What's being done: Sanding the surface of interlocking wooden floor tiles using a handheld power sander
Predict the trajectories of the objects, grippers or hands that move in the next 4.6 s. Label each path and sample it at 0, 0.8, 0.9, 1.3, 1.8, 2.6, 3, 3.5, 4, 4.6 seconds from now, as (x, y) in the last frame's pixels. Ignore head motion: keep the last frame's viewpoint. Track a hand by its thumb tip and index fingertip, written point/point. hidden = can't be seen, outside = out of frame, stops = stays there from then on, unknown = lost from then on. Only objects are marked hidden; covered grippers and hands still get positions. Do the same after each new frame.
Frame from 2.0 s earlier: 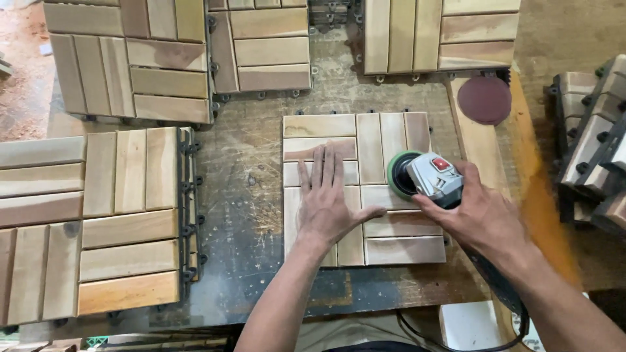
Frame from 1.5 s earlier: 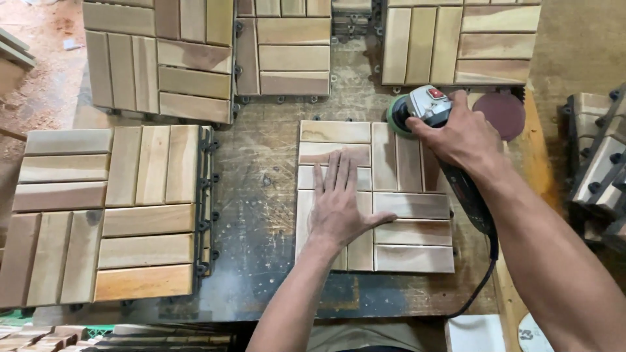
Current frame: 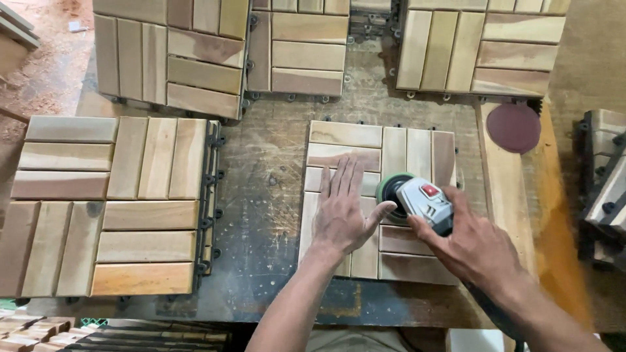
corded power sander with green pad: (431, 210) (448, 208) (455, 229) (419, 147) (436, 205) (444, 146) (473, 232) (434, 229) (493, 256) (428, 269)
left hand: (393, 206)/(362, 159) (392, 206)/(361, 159) (392, 207)/(361, 159) (395, 206)/(360, 162) (396, 206)/(361, 162) (394, 204)/(360, 163) (385, 202)/(357, 160) (378, 203)/(355, 160) (372, 211)/(354, 162) (369, 207)/(345, 161)
right hand: (415, 219)/(441, 191) (426, 225)/(462, 192) (432, 244)/(466, 214) (395, 162)/(433, 135) (410, 223)/(446, 193) (421, 152)/(461, 132) (446, 237)/(488, 214) (410, 235)/(449, 213) (467, 256)/(511, 245) (405, 282)/(442, 248)

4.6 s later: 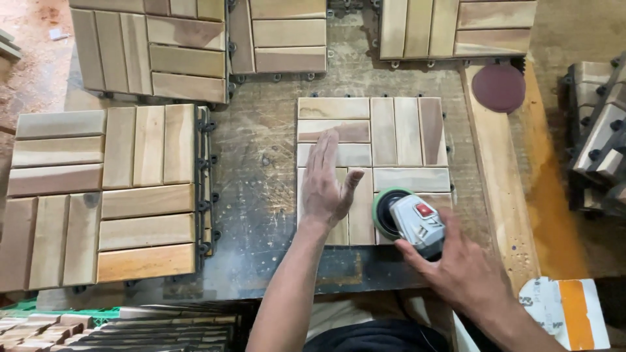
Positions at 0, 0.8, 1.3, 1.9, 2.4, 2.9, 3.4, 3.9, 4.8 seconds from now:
corded power sander with green pad: (424, 230) (426, 261) (469, 249) (387, 160) (391, 247) (381, 170) (356, 191) (370, 234) (363, 233)
left hand: (360, 173)/(334, 133) (358, 174)/(328, 145) (339, 194)/(306, 161) (322, 192)/(301, 163) (321, 193)/(302, 163) (312, 194)/(298, 163) (288, 211)/(291, 165) stops
right hand: (401, 243)/(435, 210) (404, 276)/(439, 242) (440, 256)/(487, 227) (365, 171)/(404, 143) (374, 271)/(398, 219) (362, 188)/(391, 152) (343, 214)/(365, 173) (356, 259)/(373, 209) (350, 258)/(369, 205)

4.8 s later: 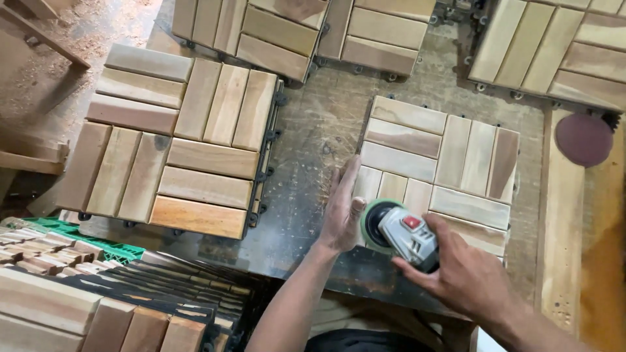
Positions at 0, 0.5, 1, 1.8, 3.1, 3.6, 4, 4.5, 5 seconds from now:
corded power sander with green pad: (414, 243) (419, 197) (405, 169) (399, 205) (386, 219) (403, 151) (442, 166) (503, 154) (415, 122)
left hand: (357, 204)/(358, 158) (330, 241)/(340, 196) (317, 242)/(323, 196) (325, 232)/(326, 190) (318, 229)/(313, 185) (364, 213)/(339, 183) (385, 208)/(358, 172) (406, 198)/(385, 152) (393, 193)/(373, 154)
right hand: (396, 264)/(425, 218) (400, 217)/(427, 179) (384, 189)/(415, 154) (382, 227)/(409, 186) (370, 241)/(397, 197) (383, 166)/(417, 137) (421, 178)/(459, 155) (475, 154)/(522, 152) (391, 131)/(434, 115)

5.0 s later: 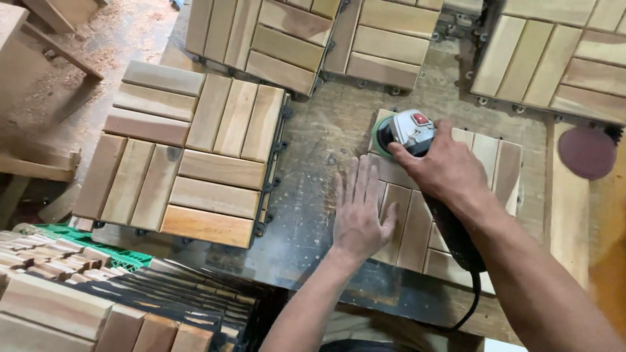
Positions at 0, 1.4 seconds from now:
corded power sander with green pad: (417, 136) (435, 134)
left hand: (396, 205)/(376, 166) (403, 199)/(361, 166)
right hand: (394, 145)/(436, 129) (410, 140)/(456, 132)

